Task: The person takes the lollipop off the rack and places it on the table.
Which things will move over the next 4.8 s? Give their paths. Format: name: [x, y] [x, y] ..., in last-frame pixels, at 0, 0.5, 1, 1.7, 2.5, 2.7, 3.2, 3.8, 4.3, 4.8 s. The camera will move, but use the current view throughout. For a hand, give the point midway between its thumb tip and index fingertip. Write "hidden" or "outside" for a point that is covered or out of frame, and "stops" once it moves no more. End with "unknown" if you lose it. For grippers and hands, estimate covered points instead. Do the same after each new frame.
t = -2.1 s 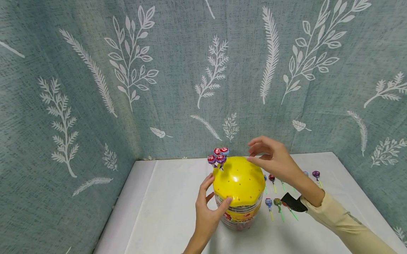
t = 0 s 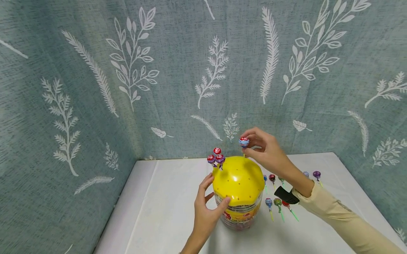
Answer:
blue lollipop with yellow stick: [244, 143] [261, 149] [278, 158] [294, 172] [301, 187] [301, 190] [299, 197] [300, 202] stops
right hand: [236, 144] [253, 149] [269, 158] [284, 171] [291, 184] [291, 188] [291, 195] [293, 201] [294, 196] [291, 184]

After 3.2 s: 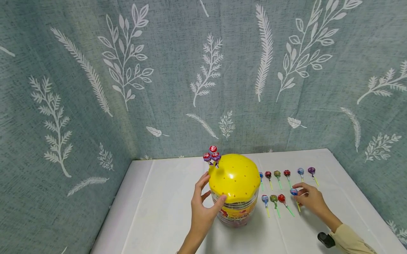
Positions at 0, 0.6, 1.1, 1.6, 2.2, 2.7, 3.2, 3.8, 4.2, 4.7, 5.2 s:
purple lollipop: [216, 157] [216, 157] [216, 157] [216, 157] [216, 157] [216, 157] [216, 157] [216, 157] [216, 157] [225, 146] [244, 145]
right hand: [287, 192] [288, 197] [290, 192] [287, 181] [271, 163] [253, 155] [232, 151] [210, 155] [209, 158] [217, 146] [236, 147]

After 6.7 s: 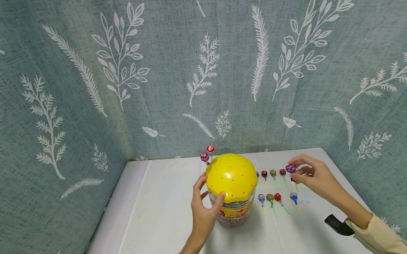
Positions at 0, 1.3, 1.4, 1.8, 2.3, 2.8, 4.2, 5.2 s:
purple lollipop: [291, 170] [306, 191] [306, 192] [304, 197] stops
purple lollipop: [205, 157] [205, 157] [205, 157] [205, 157] [205, 157] [205, 157] [204, 158] [216, 147]
right hand: [282, 169] [298, 190] [299, 191] [298, 196] [286, 175] [262, 157] [200, 156] [210, 148]

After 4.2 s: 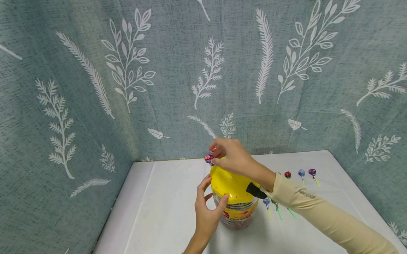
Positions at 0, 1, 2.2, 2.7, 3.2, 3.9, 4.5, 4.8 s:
purple lollipop: [209, 159] [221, 149] [301, 171] [316, 183] [319, 194] [318, 196] stops
right hand: [205, 157] [214, 150] [291, 170] [305, 179] [311, 192] [311, 195] [311, 191] [299, 179]

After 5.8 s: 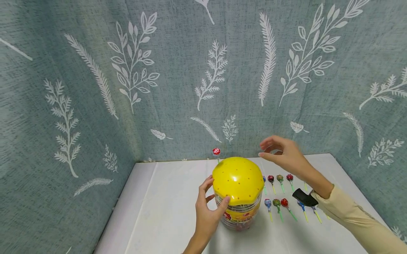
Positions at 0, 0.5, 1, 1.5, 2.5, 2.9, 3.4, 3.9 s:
red and blue lollipop with green stick: [216, 152] [216, 152] [217, 152] [217, 149] [254, 144] [276, 150] [307, 164] [325, 184]
right hand: [254, 150] [223, 148] [213, 153] [212, 151] [247, 146] [269, 151] [299, 164] [315, 182]

